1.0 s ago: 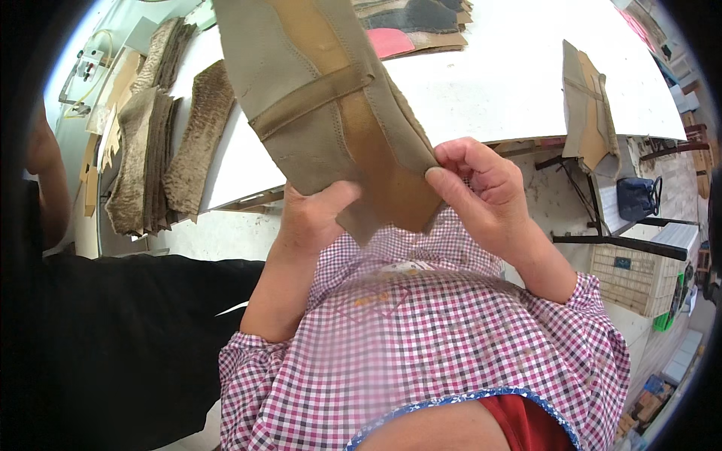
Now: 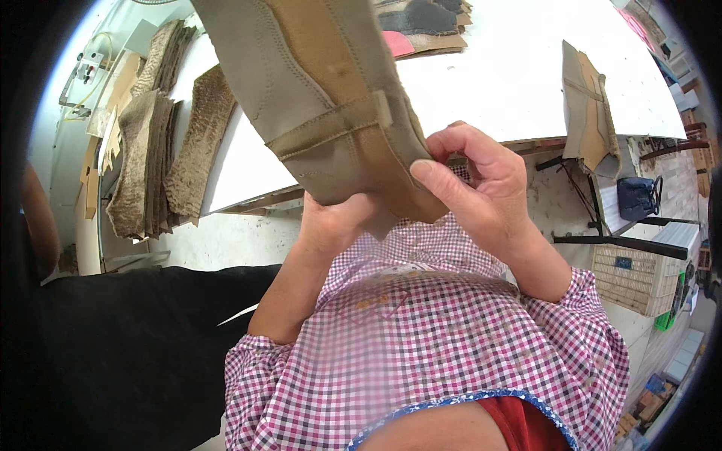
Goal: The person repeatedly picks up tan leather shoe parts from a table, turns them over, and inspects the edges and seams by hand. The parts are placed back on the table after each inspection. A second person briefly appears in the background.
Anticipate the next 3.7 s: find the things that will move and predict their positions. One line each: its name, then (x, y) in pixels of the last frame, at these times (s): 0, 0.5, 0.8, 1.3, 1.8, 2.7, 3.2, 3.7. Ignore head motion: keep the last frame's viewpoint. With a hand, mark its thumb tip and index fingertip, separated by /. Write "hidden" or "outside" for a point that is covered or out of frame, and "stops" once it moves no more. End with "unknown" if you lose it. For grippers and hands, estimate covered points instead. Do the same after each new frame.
tan leather shoe part with fur lining: (325, 90) (350, 99) (366, 100) (404, 110) (408, 99) (405, 129) (401, 136) (410, 135)
left hand: (371, 198)/(377, 157) (384, 204)/(385, 165) (414, 199)/(401, 164) (429, 216)/(422, 188) (396, 213)/(393, 188) (339, 151)/(342, 146) (316, 122)/(307, 128) (302, 120)/(298, 98)
right hand: (422, 169)/(430, 159) (422, 154)/(424, 150) (444, 150)/(439, 151) (470, 55)/(457, 69) (501, 28)/(485, 35) (397, 130)/(394, 104) (392, 143)/(391, 112) (362, 155)/(369, 112)

